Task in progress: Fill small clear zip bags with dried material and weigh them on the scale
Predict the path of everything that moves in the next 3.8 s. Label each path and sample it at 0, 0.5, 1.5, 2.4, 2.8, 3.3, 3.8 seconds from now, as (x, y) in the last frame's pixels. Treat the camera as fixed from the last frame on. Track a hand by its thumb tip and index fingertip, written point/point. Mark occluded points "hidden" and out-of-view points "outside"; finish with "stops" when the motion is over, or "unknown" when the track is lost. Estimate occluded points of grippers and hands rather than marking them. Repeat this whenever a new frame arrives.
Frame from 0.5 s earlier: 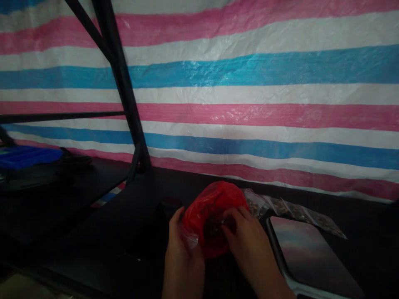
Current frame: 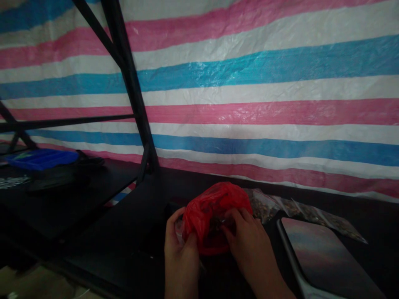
red plastic bag of dried material: (214, 214) (212, 216) (217, 223) (230, 227) (227, 231) (213, 221) (213, 221)
small clear zip bag: (180, 231) (177, 231) (180, 234) (186, 230) (189, 228) (221, 236) (226, 235)
small clear plastic scoop cup: (226, 223) (225, 226) (235, 229) (241, 236) (244, 230) (245, 220) (231, 225)
left hand: (199, 223)/(186, 209) (198, 219)/(187, 208) (191, 221)/(187, 213) (218, 225)/(212, 215) (200, 218)/(177, 201) (224, 231)/(220, 212) (232, 234)/(228, 211)
right hand: (229, 225)/(224, 218) (231, 234)/(221, 221) (242, 235)/(232, 225) (245, 243)/(234, 232) (240, 236)/(236, 233) (244, 229)/(235, 214) (248, 232)/(221, 215)

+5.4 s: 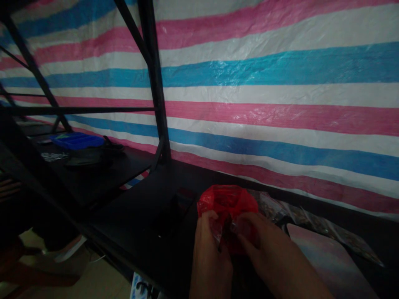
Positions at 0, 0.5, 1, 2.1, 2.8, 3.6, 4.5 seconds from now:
red plastic bag of dried material: (228, 213) (232, 213) (233, 217) (233, 212) (233, 212) (233, 212) (242, 227)
small clear zip bag: (216, 231) (206, 228) (211, 224) (217, 224) (212, 224) (209, 229) (210, 228)
small clear plastic scoop cup: (240, 228) (245, 230) (240, 229) (237, 217) (235, 208) (254, 235) (248, 237)
left hand: (221, 245)/(221, 215) (212, 230)/(210, 211) (224, 233)/(214, 204) (228, 216)/(223, 213) (222, 214)/(218, 210) (223, 235)/(214, 215) (223, 233)/(214, 213)
right hand: (243, 228)/(234, 222) (253, 232)/(240, 225) (251, 234)/(235, 226) (241, 225)/(233, 207) (238, 214)/(230, 201) (256, 241)/(242, 226) (253, 246)/(239, 242)

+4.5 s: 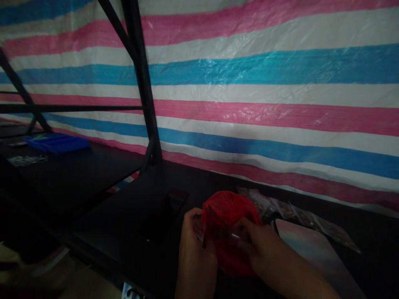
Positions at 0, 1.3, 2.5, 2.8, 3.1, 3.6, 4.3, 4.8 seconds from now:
red plastic bag of dried material: (231, 226) (228, 229) (231, 230) (231, 230) (238, 241) (249, 245) (257, 242) (260, 231)
small clear zip bag: (199, 229) (197, 227) (207, 230) (208, 239) (207, 241) (201, 241) (209, 245) (210, 233)
small clear plastic scoop cup: (238, 236) (226, 231) (225, 213) (235, 221) (234, 228) (245, 254) (245, 241) (245, 231)
left hand: (213, 233)/(204, 213) (213, 237)/(199, 204) (221, 227)/(209, 204) (221, 233)/(204, 212) (221, 244)/(205, 210) (213, 249)/(202, 211) (230, 257)/(214, 214) (226, 235)/(213, 209)
right hand: (243, 244)/(230, 241) (232, 243)/(219, 230) (234, 221)/(216, 211) (239, 226)/(228, 218) (239, 233)/(226, 228) (250, 263)/(235, 258) (258, 271)/(237, 251) (248, 241)/(238, 231)

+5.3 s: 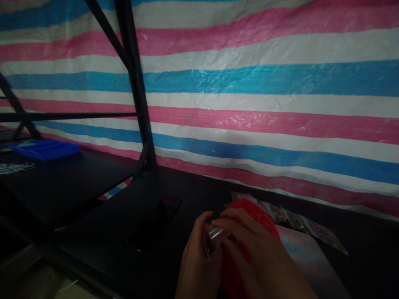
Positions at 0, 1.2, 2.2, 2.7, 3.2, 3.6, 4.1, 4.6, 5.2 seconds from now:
small clear zip bag: (209, 244) (258, 255) (301, 260) (298, 259) (299, 264) (264, 249) (257, 248) (258, 246) (268, 253)
small clear plastic scoop cup: (218, 235) hidden hidden (232, 235) (232, 235) hidden hidden hidden hidden
left hand: (220, 241)/(210, 215) (224, 230)/(220, 209) (247, 268)/(263, 246) unknown
right hand: (229, 238)/(205, 222) (280, 244)/(274, 247) (343, 253)/(327, 237) (322, 236)/(310, 233) (311, 241)/(308, 250) (277, 231)/(276, 229) (266, 228)/(263, 222) (261, 228)/(261, 222) (274, 235)/(284, 225)

